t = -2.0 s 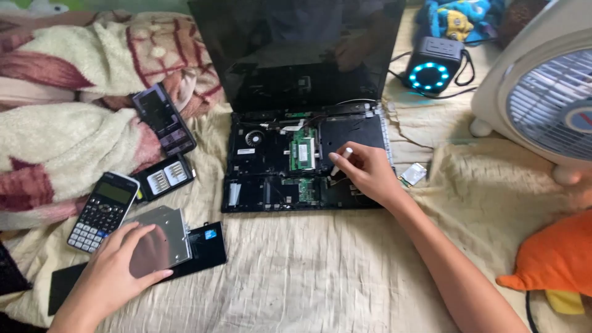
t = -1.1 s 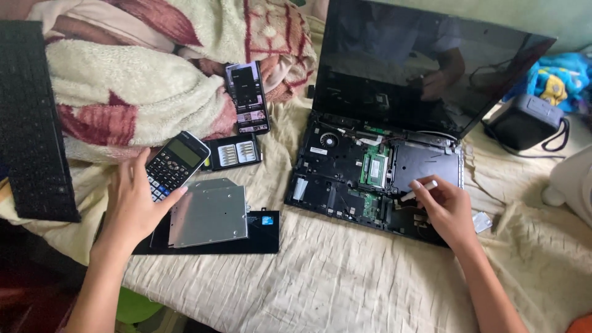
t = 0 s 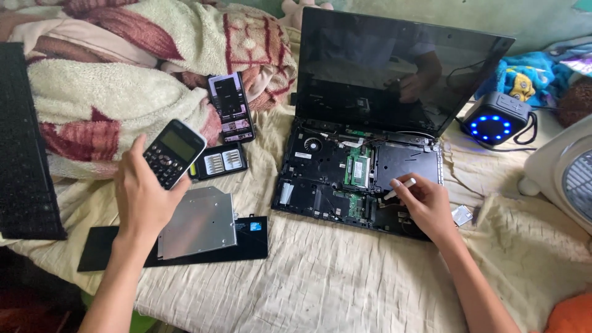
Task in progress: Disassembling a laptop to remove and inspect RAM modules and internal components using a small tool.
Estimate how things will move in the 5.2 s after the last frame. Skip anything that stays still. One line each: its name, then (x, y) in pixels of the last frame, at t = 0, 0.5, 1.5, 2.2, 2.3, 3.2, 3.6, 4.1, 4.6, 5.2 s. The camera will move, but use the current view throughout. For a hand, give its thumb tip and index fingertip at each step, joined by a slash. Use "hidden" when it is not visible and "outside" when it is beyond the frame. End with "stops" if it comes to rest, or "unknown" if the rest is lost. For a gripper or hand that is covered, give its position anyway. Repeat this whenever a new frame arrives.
black and white Casio calculator: (170, 157) (354, 124) (396, 132) (416, 139) (417, 144) (419, 136) (427, 140) (429, 146) (415, 136) (294, 62)
small silver precision screwdriver: (400, 189) (401, 186) (434, 170) (455, 175) (454, 177) (453, 196) (449, 199) stops
left hand: (181, 177)/(142, 135) (346, 97)/(380, 114) (393, 133)/(398, 97) (407, 144)/(418, 102) (411, 141)/(422, 102) (406, 132)/(419, 100) (412, 135)/(430, 114) (416, 136)/(435, 119) (403, 126)/(420, 109) (278, 61)/(282, 22)
right hand: (394, 183)/(393, 187) (395, 181)/(395, 186) (435, 159)/(418, 168) (445, 167)/(430, 181) (446, 170)/(430, 189) (431, 193)/(432, 203) (424, 192)/(427, 208) (417, 194)/(424, 210) (419, 195)/(415, 200) (426, 196)/(423, 204)

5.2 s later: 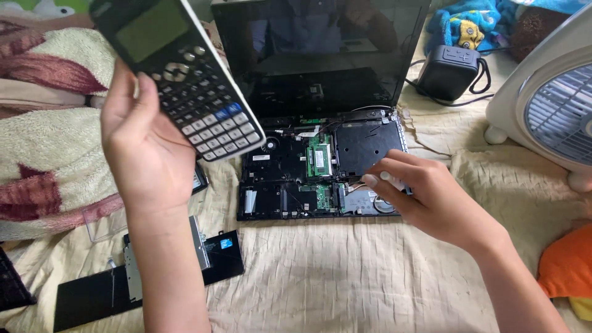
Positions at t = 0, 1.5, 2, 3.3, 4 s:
black and white Casio calculator: (180, 76) (177, 86) (167, 88) (264, 122) (267, 135)
left hand: (154, 80)/(145, 37) (148, 74)/(154, 46) (138, 76)/(137, 57) (264, 95)/(266, 87) (269, 109)/(273, 106)
right hand: (369, 182)/(371, 189) (370, 205)/(372, 208) (369, 208)/(370, 210) (363, 205)/(354, 195) (368, 205)/(356, 192)

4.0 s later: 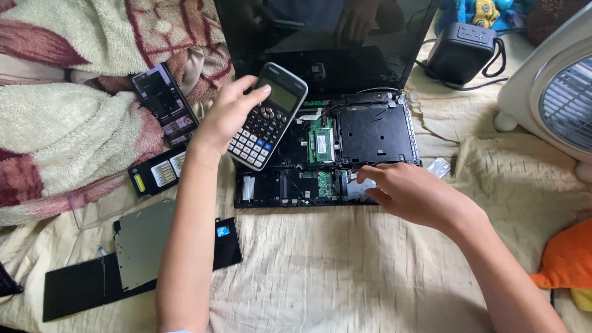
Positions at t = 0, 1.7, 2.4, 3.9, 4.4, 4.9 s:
black and white Casio calculator: (266, 117) (252, 137) stops
small silver precision screwdriver: hidden outside (578, 133) (539, 151) (526, 136) (537, 133)
left hand: (269, 88)/(273, 84) (271, 109)/(243, 102) (265, 107)/(237, 105) (267, 104)/(248, 107) (281, 119)/(256, 96) (272, 129)/(244, 92)
right hand: (372, 193)/(359, 179) outside (542, 134)/(539, 112) (514, 159)/(504, 133) (519, 138)/(511, 133) (525, 127)/(509, 110)

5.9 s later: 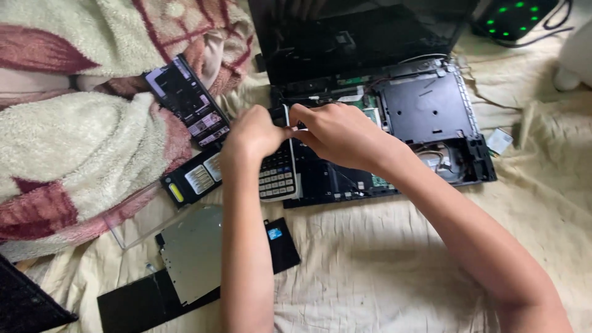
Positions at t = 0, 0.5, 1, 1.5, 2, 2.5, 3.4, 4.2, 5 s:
black and white Casio calculator: (276, 157) (278, 154) (281, 148) (271, 142) (270, 145) (272, 143) (267, 146) (267, 150) (246, 201)
small silver precision screwdriver: (384, 123) (295, 131) hidden hidden hidden hidden hidden hidden hidden
left hand: (295, 139)/(269, 129) (280, 114)/(266, 147) (296, 152)/(271, 125) (304, 176)/(300, 158) (306, 177)/(299, 161) (293, 159)/(287, 152) (290, 163)/(275, 138) (289, 163)/(271, 138) (235, 179)/(222, 161)
right hand: (303, 133)/(293, 120) (302, 134)/(296, 123) (299, 132)/(296, 126) (299, 125)/(293, 121) (298, 128)/(291, 125) (294, 134)/(285, 129) (295, 130)/(282, 122) (293, 131)/(268, 113) (287, 134)/(292, 124)

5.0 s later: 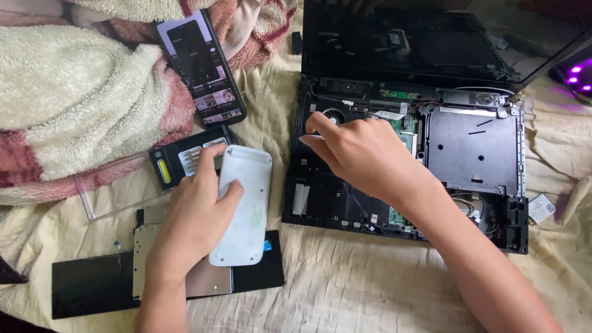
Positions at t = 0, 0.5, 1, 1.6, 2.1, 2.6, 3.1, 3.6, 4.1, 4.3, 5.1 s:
left hand: (235, 180)/(226, 152) (237, 159)/(223, 148) (319, 200)/(312, 165) (316, 199)/(311, 168) (315, 198)/(311, 166) (316, 197)/(312, 162) (319, 198)/(303, 149) (318, 200)/(310, 159) stops
right hand: (309, 143)/(318, 133) (321, 149)/(306, 140) (321, 149)/(312, 138) (312, 145)/(327, 138) (321, 148)/(308, 128) (315, 149)/(327, 141) (322, 148)/(312, 132) (325, 148)/(314, 132) (325, 151)/(312, 130) (317, 147)/(313, 132) (324, 151)/(310, 134)

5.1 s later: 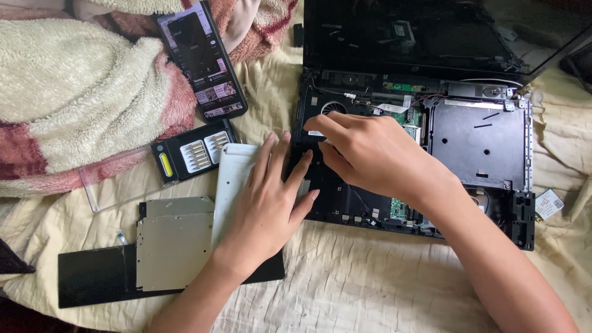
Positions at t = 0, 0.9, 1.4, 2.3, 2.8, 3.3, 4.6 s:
right hand: (324, 143)/(309, 125) (311, 157)/(315, 149) (311, 158)/(289, 135) (305, 161)/(312, 154) (307, 155)/(309, 137) (314, 160)/(306, 149) (304, 161)/(322, 158)

